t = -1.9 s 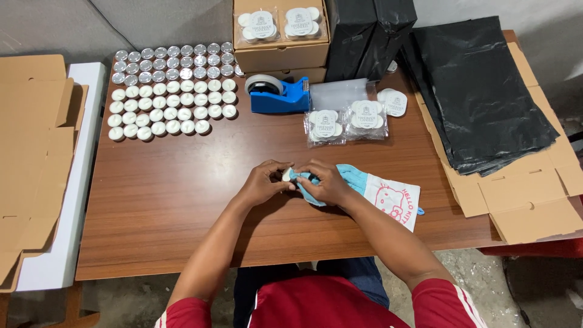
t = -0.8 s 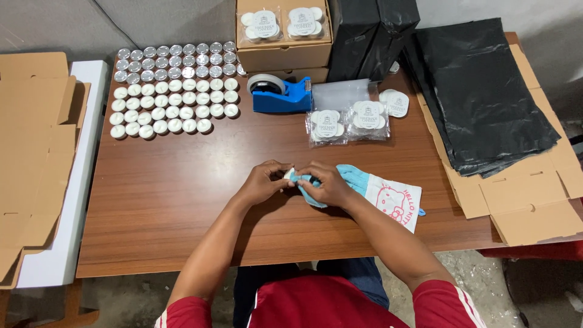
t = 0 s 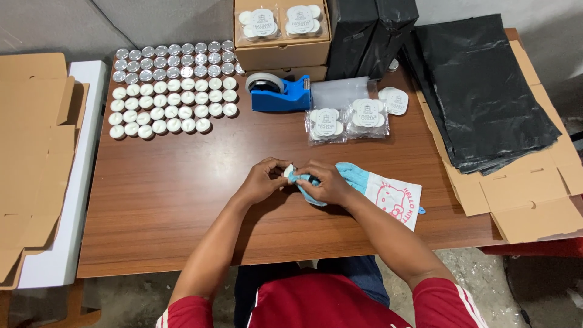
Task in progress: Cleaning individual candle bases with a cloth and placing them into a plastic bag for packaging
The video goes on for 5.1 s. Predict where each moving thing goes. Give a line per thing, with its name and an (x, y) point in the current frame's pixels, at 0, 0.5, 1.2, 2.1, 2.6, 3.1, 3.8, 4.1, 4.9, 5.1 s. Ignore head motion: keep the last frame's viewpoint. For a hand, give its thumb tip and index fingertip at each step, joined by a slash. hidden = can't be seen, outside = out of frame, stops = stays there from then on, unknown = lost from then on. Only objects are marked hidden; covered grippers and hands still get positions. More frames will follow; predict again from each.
white tealight candle in metal cup: (289, 171) (289, 171) (288, 171) (289, 171) (288, 170) (289, 171) (289, 167) (281, 134) (280, 128) (280, 128)
left hand: (291, 181)/(291, 164) (291, 181)/(292, 161) (293, 180)/(291, 162) (291, 184)/(291, 164) (290, 181)/(289, 162) (292, 182)/(291, 163) (292, 177)/(292, 157) (281, 139)/(280, 124) (209, 133)/(201, 122) (212, 133)/(206, 126)

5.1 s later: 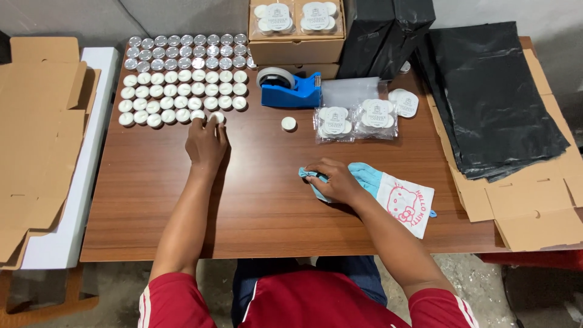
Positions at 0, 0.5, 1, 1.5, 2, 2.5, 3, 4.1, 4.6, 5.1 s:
white tealight candle in metal cup: (217, 118) (250, 141) (299, 163) stops
left hand: (221, 126)/(215, 118) (254, 146)/(250, 129) (299, 167)/(301, 153) stops
right hand: (308, 176)/(305, 170) (310, 175)/(305, 169) (307, 169)/(305, 161) (309, 166)/(309, 159) (307, 173)/(305, 166) (310, 162)/(308, 155) (306, 173)/(305, 166) (309, 170)/(308, 164) (308, 170)/(307, 164) (312, 164)/(311, 158)

